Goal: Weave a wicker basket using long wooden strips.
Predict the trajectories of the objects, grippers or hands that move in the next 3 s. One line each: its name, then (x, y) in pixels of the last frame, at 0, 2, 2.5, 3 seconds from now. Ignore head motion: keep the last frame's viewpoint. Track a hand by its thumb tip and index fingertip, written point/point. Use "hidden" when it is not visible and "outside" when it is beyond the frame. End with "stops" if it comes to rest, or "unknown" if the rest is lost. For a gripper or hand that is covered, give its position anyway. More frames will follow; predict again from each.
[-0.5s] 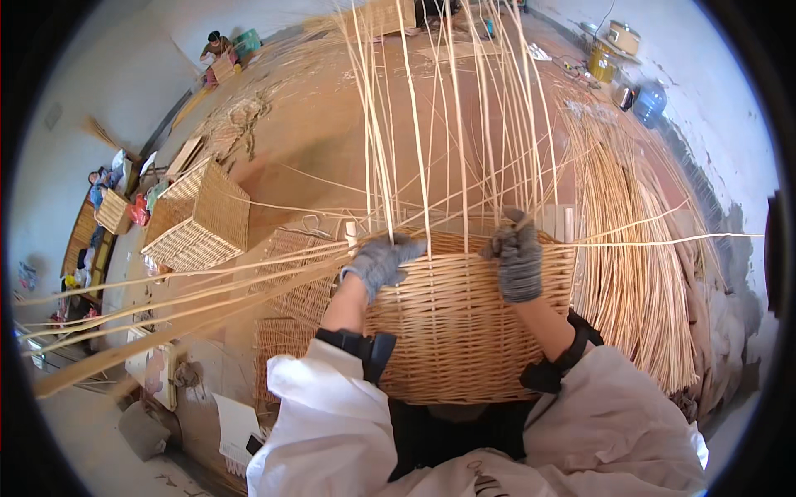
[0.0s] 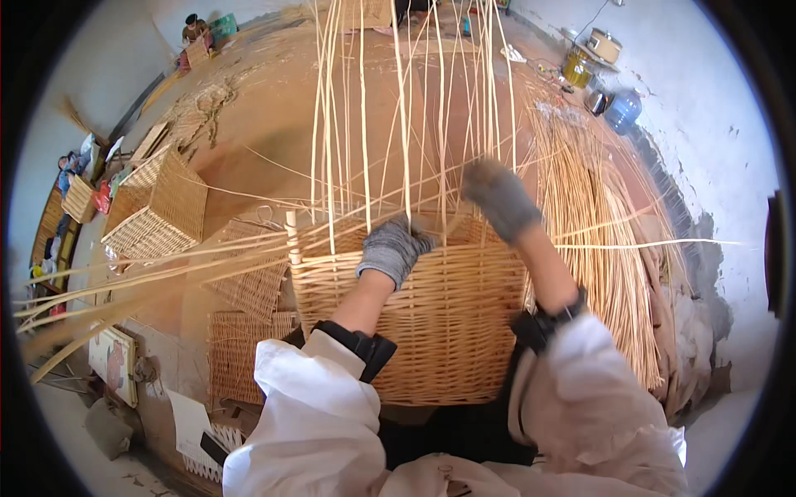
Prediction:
unfinished wicker basket: (417, 313) (412, 302) (463, 318) (407, 308)
long thin wicker strip: (634, 245) (683, 244) (643, 235) (631, 267)
left hand: (438, 239)/(418, 227) (571, 267)/(567, 259) (515, 167)/(511, 143) (311, 258)/(303, 245)
right hand: (474, 190)/(470, 177) (517, 233)/(509, 227) (490, 230)/(501, 223) (393, 253)/(392, 244)

